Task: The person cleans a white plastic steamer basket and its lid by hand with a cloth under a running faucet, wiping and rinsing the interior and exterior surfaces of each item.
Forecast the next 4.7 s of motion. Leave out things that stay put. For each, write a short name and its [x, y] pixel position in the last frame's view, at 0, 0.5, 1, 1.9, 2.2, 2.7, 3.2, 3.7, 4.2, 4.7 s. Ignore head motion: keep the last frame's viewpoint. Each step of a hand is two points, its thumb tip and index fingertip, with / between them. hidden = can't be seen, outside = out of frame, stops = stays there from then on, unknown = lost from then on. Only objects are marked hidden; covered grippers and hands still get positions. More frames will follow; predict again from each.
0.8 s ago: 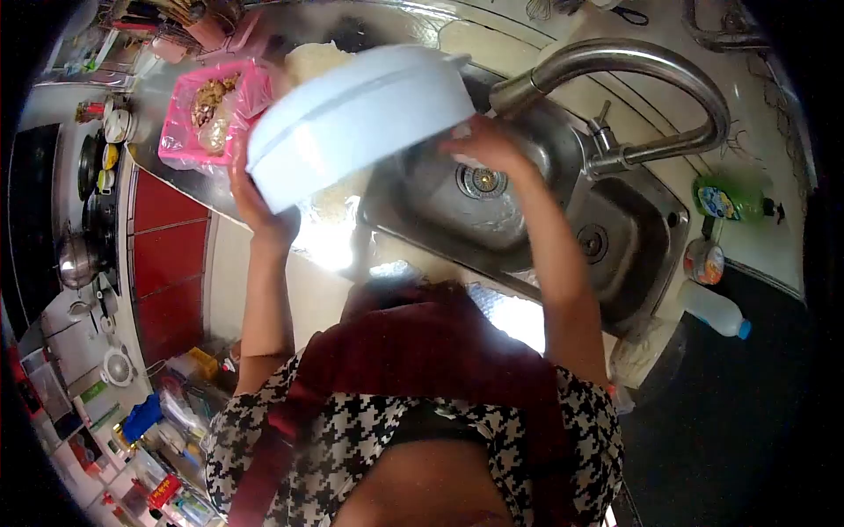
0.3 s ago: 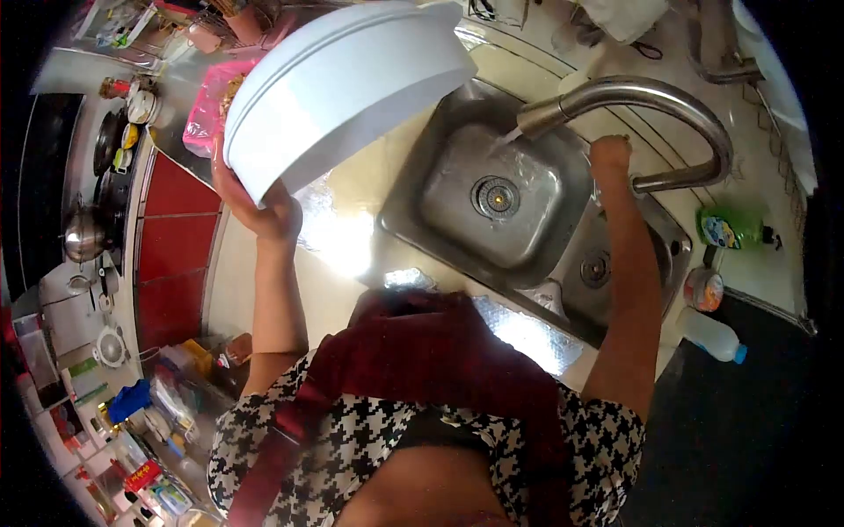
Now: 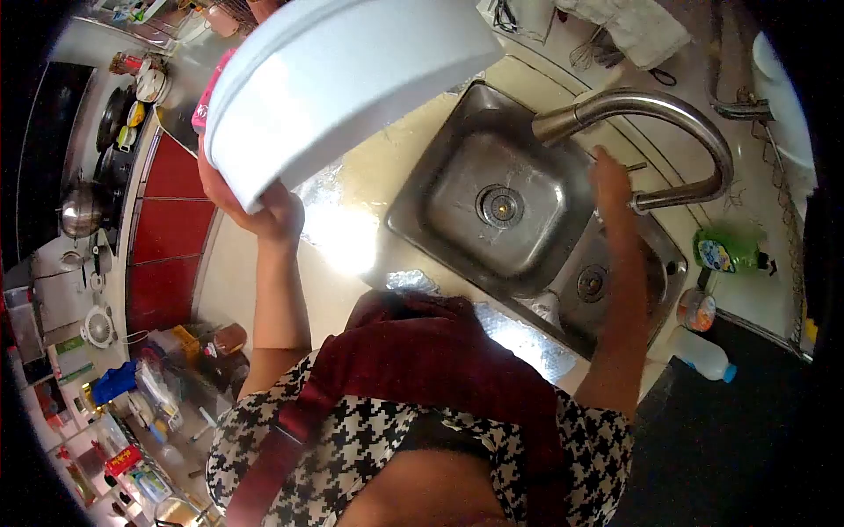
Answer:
white plastic steamer basket: [346, 90] [399, 92] [380, 108] [412, 205] [428, 208] [443, 211] [443, 209] [437, 199] [428, 179] [444, 194]
white cloth: hidden hidden hidden [465, 188] [411, 166] [419, 167] [391, 203] [493, 161] [429, 144] hidden
left hand: [265, 164]/[204, 143] [337, 157]/[330, 137] [337, 185]/[337, 174] [363, 227]/[351, 189] [381, 237]/[368, 203] [398, 241]/[376, 203] [396, 239]/[374, 200] [387, 242]/[372, 209] [388, 228]/[356, 181] [383, 232]/[358, 175]
right hand: [593, 169]/[598, 156] [456, 253]/[466, 246] [477, 233]/[484, 235] [453, 185]/[469, 158] [397, 173]/[416, 154] [410, 184]/[411, 166] [401, 201]/[394, 193] [516, 148]/[487, 133] [426, 150]/[432, 125] [380, 196]/[372, 186]

